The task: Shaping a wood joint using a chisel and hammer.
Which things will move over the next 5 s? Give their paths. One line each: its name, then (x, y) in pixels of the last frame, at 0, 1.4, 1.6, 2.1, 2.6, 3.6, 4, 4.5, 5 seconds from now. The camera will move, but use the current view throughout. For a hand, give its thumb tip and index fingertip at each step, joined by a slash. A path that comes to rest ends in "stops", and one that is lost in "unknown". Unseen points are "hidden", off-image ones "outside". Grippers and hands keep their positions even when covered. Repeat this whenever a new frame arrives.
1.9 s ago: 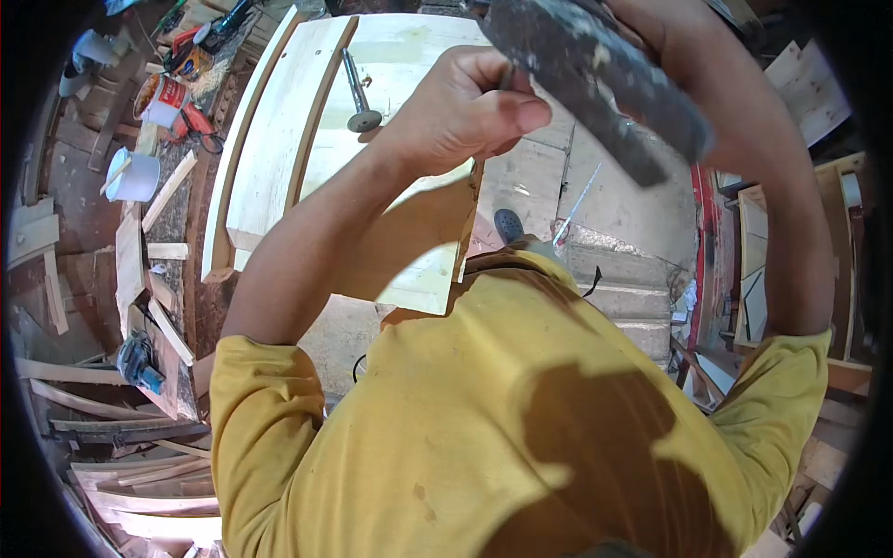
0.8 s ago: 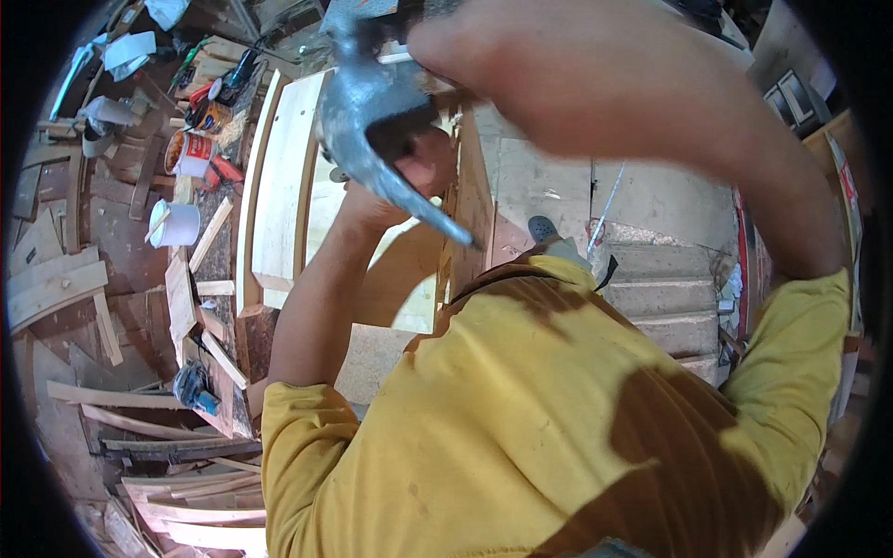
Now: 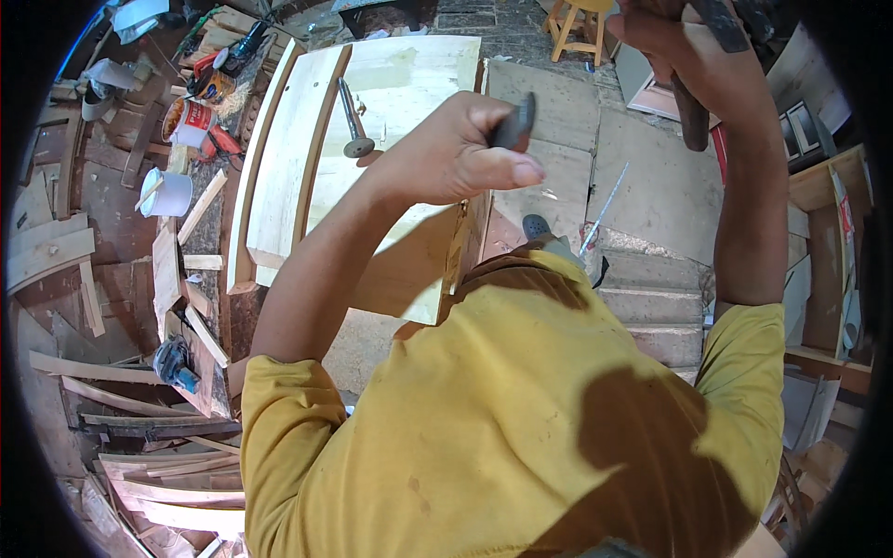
claw hammer with wooden handle: (694, 49) (623, 133) (622, 130) (623, 163) (623, 232) (637, 223) (636, 225) (636, 227) (725, 165)
flat steel chisel: (511, 128) (457, 121) (488, 196) hidden hidden (513, 53) (506, 49) (514, 53) (512, 71)
left hand: (544, 179)/(489, 167) (501, 169)/(438, 161) (494, 246)/(454, 199) (496, 6)/(486, 67) outside/(435, 23) (556, 47)/(544, 99) (536, 41)/(519, 104) (568, 73)/(548, 111) (542, 109)/(532, 119)
right hand: outside (601, 140)/(607, 135) (601, 142)/(606, 135) (603, 163)/(608, 156) (604, 229)/(612, 223) (619, 219)/(626, 212) (616, 220)/(625, 214) (617, 223)/(625, 216) (673, 152)/(690, 138)

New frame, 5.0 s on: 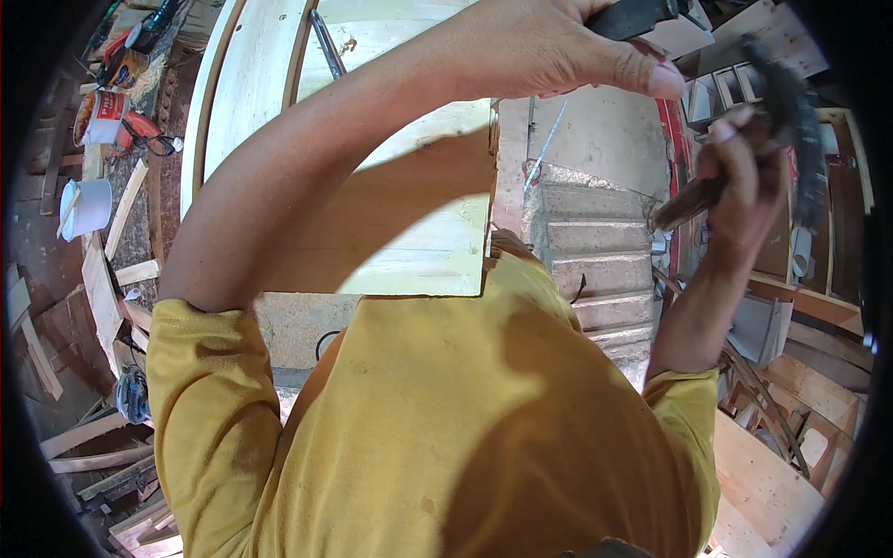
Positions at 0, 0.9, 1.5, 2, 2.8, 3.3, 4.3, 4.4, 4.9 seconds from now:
claw hammer with wooden handle: (754, 146) (648, 65) (645, 22) outside outside stops
flat steel chisel: (607, 25) (556, 35) (541, 48) (515, 69) (596, 113) (580, 69) (572, 83) (577, 78) (583, 63)
left hand: (676, 85)/(634, 82) (641, 74)/(612, 71) (609, 90)/(585, 81) (479, 193)/(464, 154) (481, 228)/(451, 146) (482, 227)/(456, 143) (491, 220)/(483, 144) (493, 212)/(484, 141) (492, 208)/(492, 138)
right hand: (720, 129)/(730, 119) (700, 96)/(691, 65) (684, 40)/(685, 12) (420, 13)/outside (661, 170)/(641, 129) (569, 55)/(591, 73) (646, 50)/(640, 68) (645, 47)/(639, 64) (639, 11)/(626, 40)

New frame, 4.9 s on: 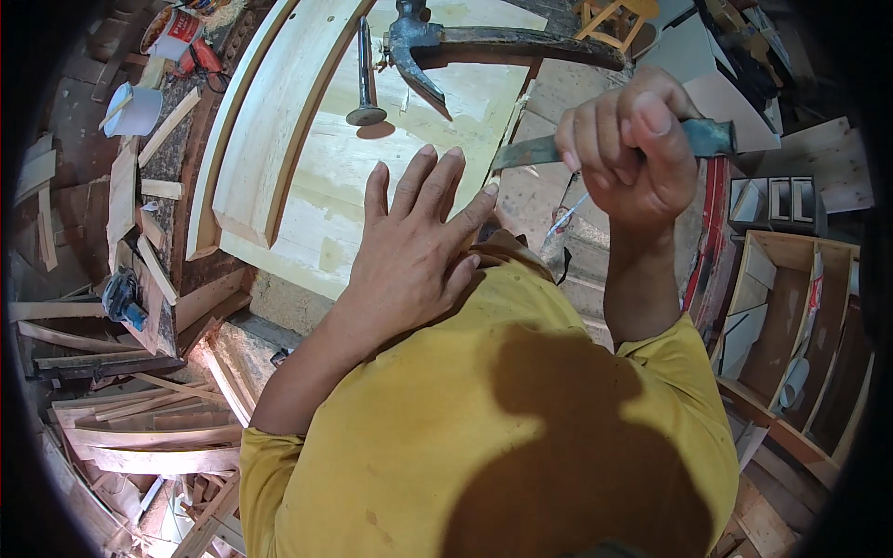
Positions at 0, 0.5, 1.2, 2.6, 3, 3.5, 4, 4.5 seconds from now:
flat steel chisel: (600, 144) (540, 121) (432, 77) (677, 183) (538, 176) (514, 168) stops
right hand: (660, 105)/(638, 135) (437, 126)/(491, 147) (357, 99)/(410, 110) (709, 162)/(686, 173) (496, 177)/(515, 199) (492, 176)/(497, 193) (486, 178)/(503, 197) (497, 174)/(507, 189)

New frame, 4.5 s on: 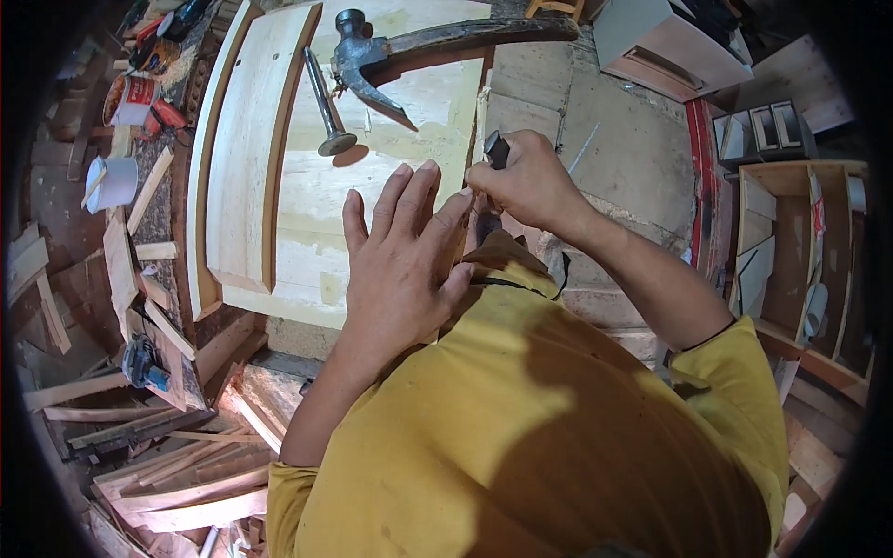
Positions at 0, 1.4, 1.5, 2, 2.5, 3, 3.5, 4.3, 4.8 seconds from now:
flat steel chisel: (494, 160) (410, 150) (424, 147) (552, 80) (384, 104) (617, 101) (550, 40) (419, 118) (515, 63)
thin wood splinter strip: hidden (474, 173) (474, 173) (478, 188) (453, 177) (479, 185) (469, 173) (472, 167) (478, 171)
left hand: (457, 263)/(463, 192) (486, 218)/(456, 197) (485, 205)/(460, 191) (477, 199)/(465, 191) (460, 192)/(445, 189) (478, 190)/(465, 183) (473, 176)/(461, 175) stops
right hand: (474, 171)/(488, 183) (252, 162)/(320, 148) (281, 152)/(347, 138) (507, 47)/(524, 74) (275, 107)/(301, 107) (614, 59)/(598, 85) outside/(524, 7) (290, 141)/(339, 130) (419, 22)/(452, 52)

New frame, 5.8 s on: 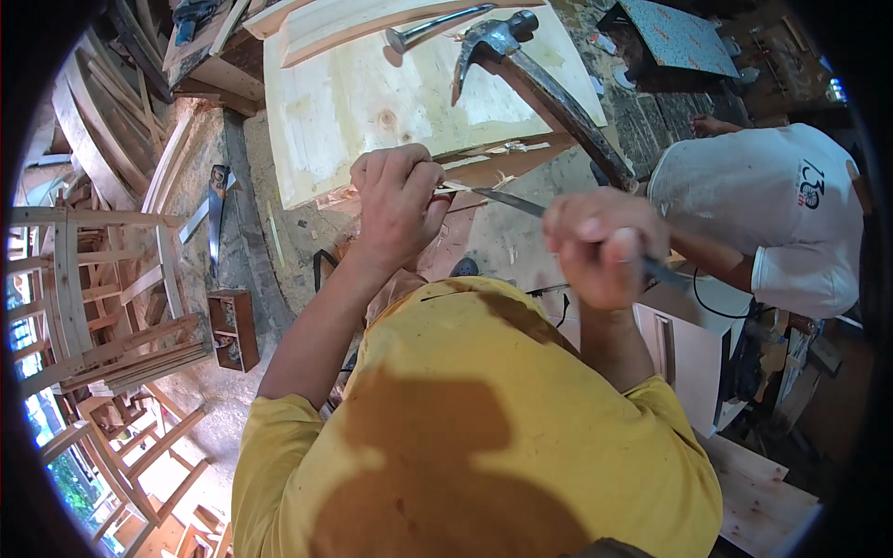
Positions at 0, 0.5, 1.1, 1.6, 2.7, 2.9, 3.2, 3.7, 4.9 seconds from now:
claw hammer with wooden handle: (530, 81) (530, 81) (530, 81) (530, 81) (530, 81) (530, 81) (530, 81) (545, 74) (658, 281)
flat steel chisel: (572, 227) (609, 212) (648, 284) (671, 161) (718, 305) (579, 286) (450, 302) (241, 183) (469, 59)
thin wood splinter strip: (446, 188) (334, 170) hidden hidden hidden hidden hidden hidden hidden
left hand: (433, 193)/(435, 176) (351, 172)/(353, 177) (174, 245)/(224, 210) (228, 151)/(284, 157) (275, 232)/(256, 173) (416, 311)/(425, 248) (441, 316)/(472, 284) (262, 195)/(296, 171) (485, 14)/(520, 78)
right hand: (618, 235)/(586, 224) (568, 198)/(556, 202) (654, 248)/(658, 189) (646, 132)/(625, 111) (739, 285)/(719, 234) (605, 286)/(581, 248) (416, 330)/(418, 227) (587, 158)/(606, 139) (622, 281)/(629, 264)

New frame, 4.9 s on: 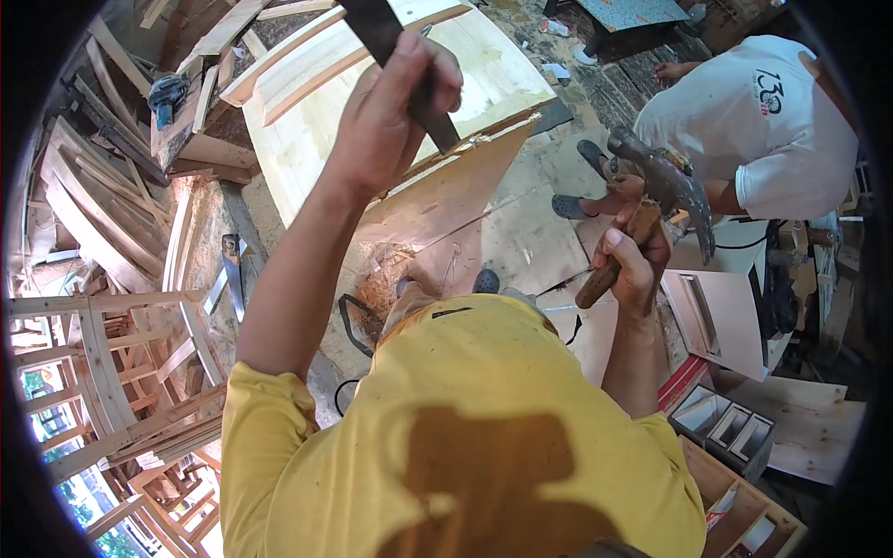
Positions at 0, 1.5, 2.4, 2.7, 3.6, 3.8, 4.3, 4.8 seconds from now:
claw hammer with wooden handle: (645, 220) (705, 223) (503, 109) (510, 100) (532, 74) (537, 68) (651, 57) (624, 196)
flat steel chisel: (405, 77) (466, 91) (448, 93) (454, 87) (455, 69) (457, 66) (460, 71) (454, 105)
left hand: (404, 38)/(452, 78) (497, 96)/(460, 127) (487, 84)/(452, 119) (480, 92)/(446, 121) (498, 57)/(465, 96) (496, 71)/(455, 102) (496, 79)/(454, 108) (456, 174)/(459, 124)
right hand: (614, 233)/(617, 216) (620, 159)/(648, 140) (564, 62)/(541, 22) unknown

